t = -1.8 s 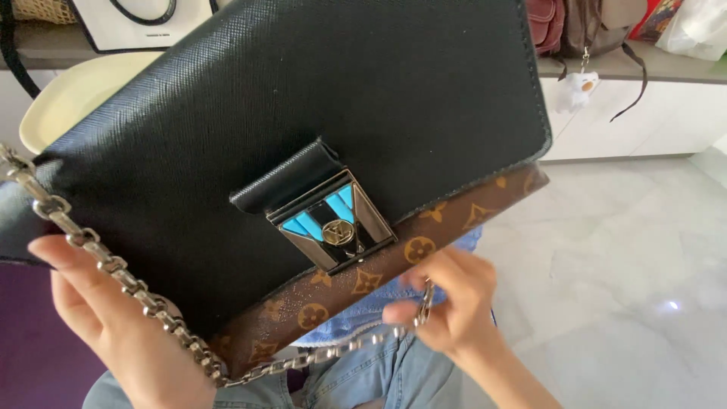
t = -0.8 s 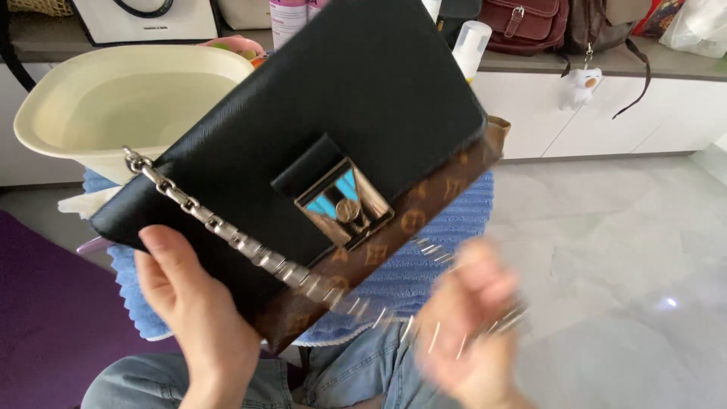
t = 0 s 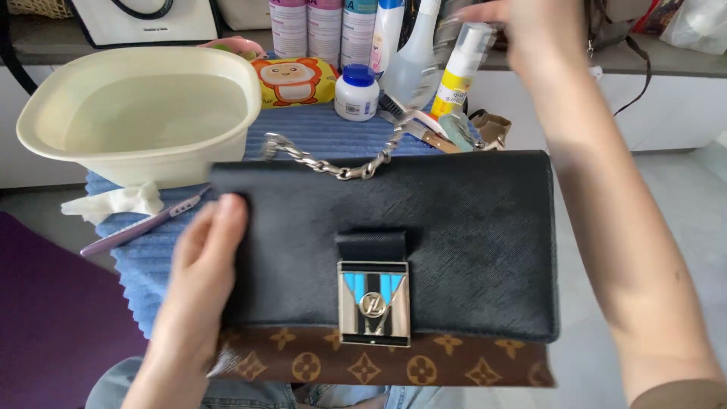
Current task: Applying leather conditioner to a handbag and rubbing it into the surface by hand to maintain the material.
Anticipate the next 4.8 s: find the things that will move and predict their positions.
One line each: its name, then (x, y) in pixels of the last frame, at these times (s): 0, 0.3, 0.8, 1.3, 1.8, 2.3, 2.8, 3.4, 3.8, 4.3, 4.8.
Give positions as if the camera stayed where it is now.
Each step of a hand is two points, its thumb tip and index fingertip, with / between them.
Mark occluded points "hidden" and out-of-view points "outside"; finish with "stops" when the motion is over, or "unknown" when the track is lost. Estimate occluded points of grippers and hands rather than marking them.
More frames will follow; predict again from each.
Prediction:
black and brown monogram handbag with chain strap: (384, 268) (364, 253) (353, 243) (361, 243) (360, 244) (358, 243) (353, 244) (359, 244) stops
blue jar cap: (358, 75) (358, 75) (358, 75) (353, 64) (353, 65) (357, 63) (383, 109) (381, 121) stops
left hand: (232, 207)/(248, 205) (251, 186)/(270, 194) (251, 181)/(258, 192) (252, 183)/(252, 195) (255, 179)/(252, 193) (257, 174)/(248, 193) (251, 179)/(244, 197) (253, 181)/(246, 196) (247, 181)/(247, 195) stops
right hand: outside (349, 54)/(353, 67) (357, 90)/(345, 92) (330, 69)/(370, 74) (345, 81)/(331, 62) (357, 82)/(343, 64) (373, 124)/(386, 109) (331, 54)/(363, 95) (337, 62)/(320, 93) (315, 197)/(296, 191) (357, 43)/(354, 71)

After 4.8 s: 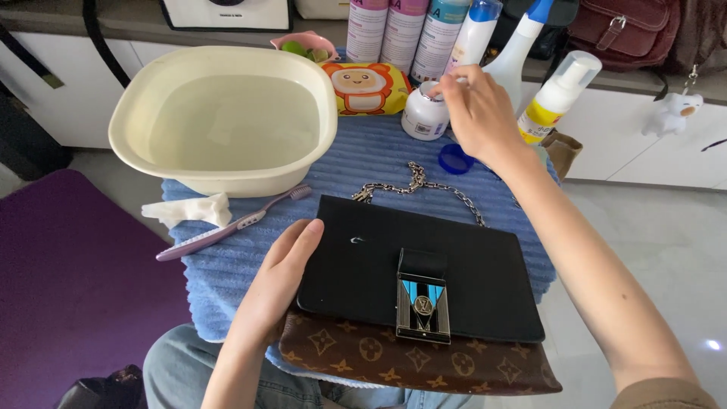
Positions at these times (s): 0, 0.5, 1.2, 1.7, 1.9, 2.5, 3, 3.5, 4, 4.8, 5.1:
black and brown monogram handbag with chain strap: (420, 295) (421, 297) (422, 298) (469, 278) (462, 204) (431, 192) (428, 190) (425, 192) stops
left hand: (317, 223)/(313, 221) (317, 223)/(315, 221) (326, 230)/(316, 222) (361, 211)/(362, 198) (339, 148)/(355, 137) (304, 141)/(333, 152) (303, 143)/(335, 150) (302, 143)/(332, 155) (300, 144)/(332, 151) (299, 142)/(324, 159) (299, 143)/(318, 165)
right hand: (448, 76)/(434, 96) (438, 61)/(430, 92) (410, 304)/(391, 261) (581, 241)/(596, 199) (576, 171)/(602, 135) (354, 277)/(333, 230) (354, 288)/(335, 232) (353, 262)/(334, 194) (338, 261)/(321, 192) (345, 267)/(332, 192) (358, 274)/(343, 206)

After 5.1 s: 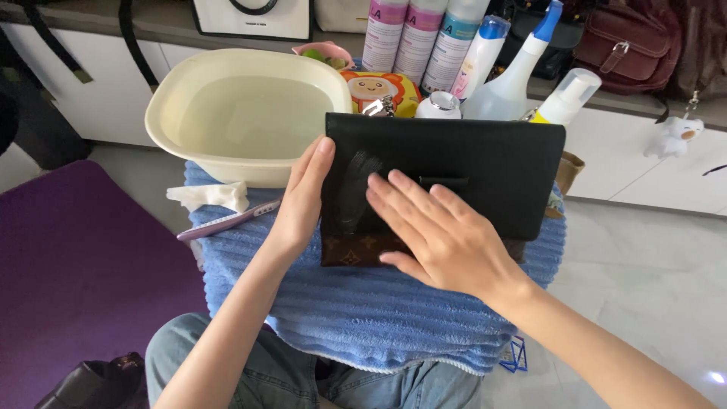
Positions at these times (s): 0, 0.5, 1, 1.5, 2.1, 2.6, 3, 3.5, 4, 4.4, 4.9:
left hand: (329, 140)/(343, 162) (330, 138)/(349, 156) (330, 138)/(334, 166) (329, 150)/(329, 137) (331, 150)/(356, 129) (330, 147)/(361, 141) (328, 145)/(358, 146) (328, 144)/(361, 139) (326, 144)/(357, 133) (325, 141)/(359, 137) (325, 143)/(355, 128)
right hand: (374, 265)/(364, 200) (371, 283)/(361, 219) (375, 290)/(358, 226) (366, 270)/(346, 206) (359, 228)/(353, 146) (364, 235)/(351, 154) (374, 268)/(351, 207) (384, 245)/(372, 176) (359, 250)/(347, 177) (365, 250)/(343, 194) (356, 249)/(342, 180)

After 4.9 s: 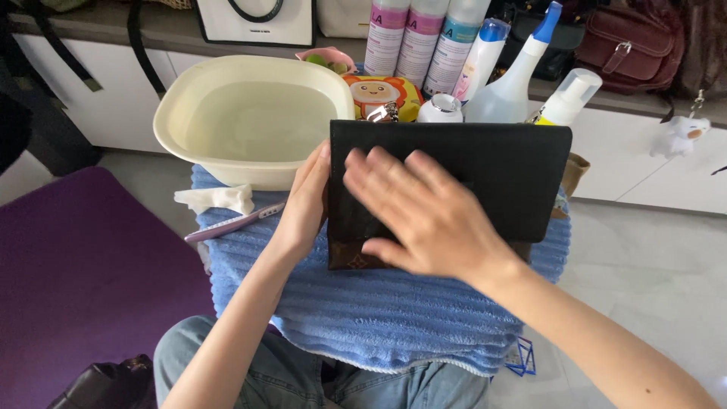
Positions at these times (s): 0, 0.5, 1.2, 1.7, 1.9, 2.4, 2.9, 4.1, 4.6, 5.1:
black and brown monogram handbag with chain strap: (444, 195) (445, 196) (444, 194) (447, 196) (447, 197) (443, 195) (437, 190) (437, 192) (449, 205) (452, 208)
left hand: (328, 146)/(357, 131) (329, 146)/(356, 132) (327, 145)/(359, 144) (329, 148)/(358, 151) (328, 148)/(351, 159) (327, 151)/(334, 177) (334, 153)/(350, 164) (329, 153)/(348, 153) (388, 258)/(337, 120) (361, 197)/(354, 138)
right hand: (358, 250)/(344, 182) (360, 247)/(343, 178) (370, 287)/(351, 237) (353, 280)/(334, 218) (348, 232)/(340, 147) (336, 223)/(344, 124) (412, 206)/(444, 129) (448, 268)/(422, 247) (494, 180)/(526, 145) (510, 198)/(544, 159)

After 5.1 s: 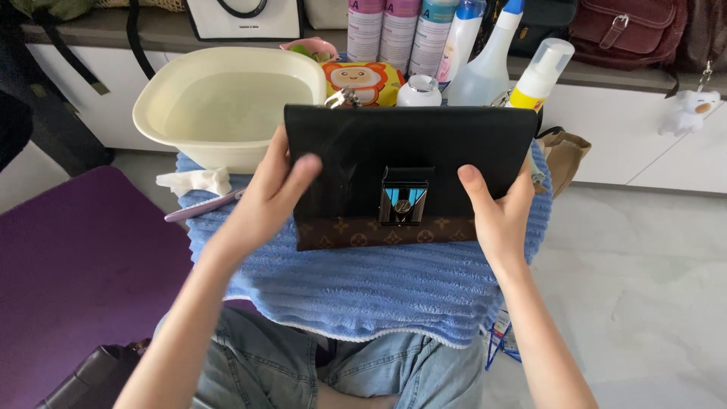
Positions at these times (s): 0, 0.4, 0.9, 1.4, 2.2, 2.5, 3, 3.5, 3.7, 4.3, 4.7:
black and brown monogram handbag with chain strap: (407, 177) (407, 185) (410, 189) (410, 205) (420, 205) (416, 189) (409, 196) (416, 216) (419, 223) (417, 222) (411, 221)
left hand: (315, 167)/(306, 111) (305, 164)/(315, 145) (296, 182)/(310, 191) (285, 188)/(297, 181) (320, 233)/(318, 254) (306, 191)/(323, 215) (308, 194)/(334, 201) (303, 269)/(388, 288) (306, 278)/(388, 299) (310, 288)/(373, 272) (310, 286)/(384, 291)
right hand: (465, 166)/(501, 126) (470, 174)/(499, 136) (473, 173)/(500, 139) (528, 185)/(544, 167) (491, 195)/(536, 189) (496, 202)/(501, 215) (495, 202)/(491, 197) (413, 315)/(437, 271) (309, 381)/(326, 280) outside/(338, 283) (285, 400)/(308, 270)

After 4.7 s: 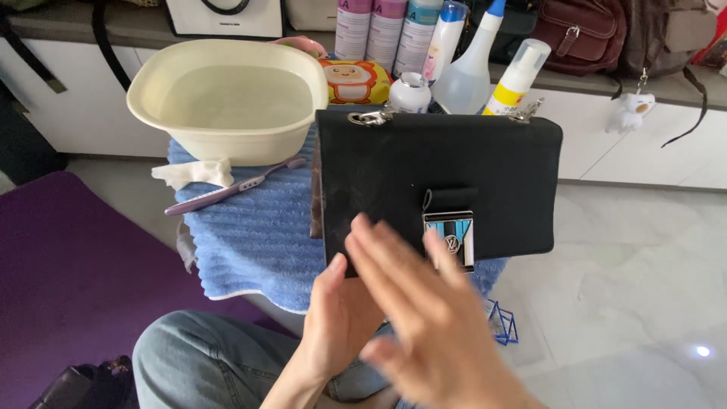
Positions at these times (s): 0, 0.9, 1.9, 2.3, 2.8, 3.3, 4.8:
left hand: (342, 259)/(412, 261) (358, 281)/(405, 261) (364, 264)/(380, 236) (367, 260)/(388, 221) (362, 257)/(373, 208) (360, 255)/(383, 232) (347, 243)/(376, 227)
right hand: (362, 346)/(353, 235) (352, 345)/(321, 234) (366, 296)/(361, 189) (378, 240)/(389, 150) (389, 222)/(380, 146) (433, 243)/(414, 160) (499, 268)/(487, 247)

